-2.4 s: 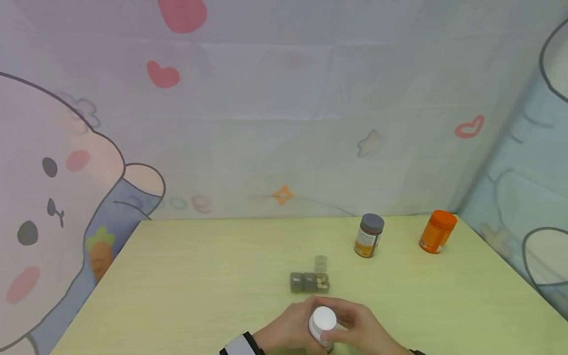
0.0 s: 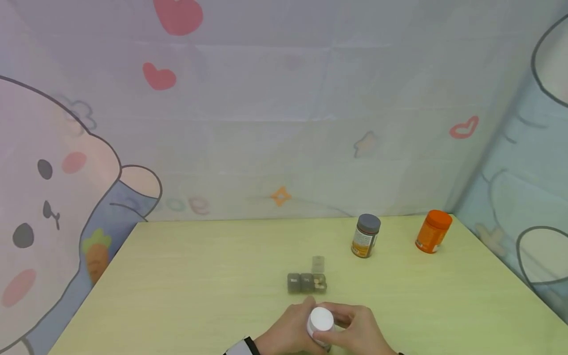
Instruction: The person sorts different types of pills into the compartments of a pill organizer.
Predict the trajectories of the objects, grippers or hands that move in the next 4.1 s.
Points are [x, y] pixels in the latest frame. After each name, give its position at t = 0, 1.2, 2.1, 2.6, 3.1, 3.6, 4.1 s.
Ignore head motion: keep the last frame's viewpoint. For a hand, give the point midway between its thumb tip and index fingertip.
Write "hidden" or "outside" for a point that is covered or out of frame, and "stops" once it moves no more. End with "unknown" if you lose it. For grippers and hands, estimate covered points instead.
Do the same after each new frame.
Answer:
left hand: [327, 324] [329, 323] [327, 322] [326, 313] [319, 253] [309, 275] [307, 279]

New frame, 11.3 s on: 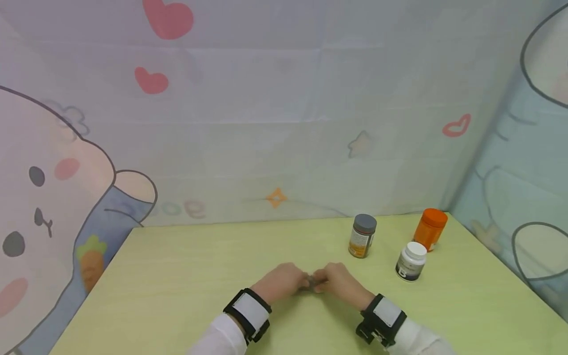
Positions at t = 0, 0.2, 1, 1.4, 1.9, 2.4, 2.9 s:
left hand: [311, 277] [313, 273] [306, 262] [303, 263] [302, 279] stops
right hand: [317, 278] [318, 278] [319, 280] [319, 280] [318, 278] [315, 269] [332, 213]

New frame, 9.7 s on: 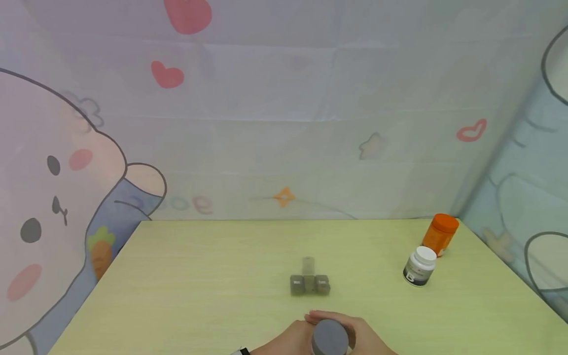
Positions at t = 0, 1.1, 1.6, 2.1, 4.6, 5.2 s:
right hand: [322, 317] [319, 316] [336, 314] [341, 317] [336, 315] [324, 308]

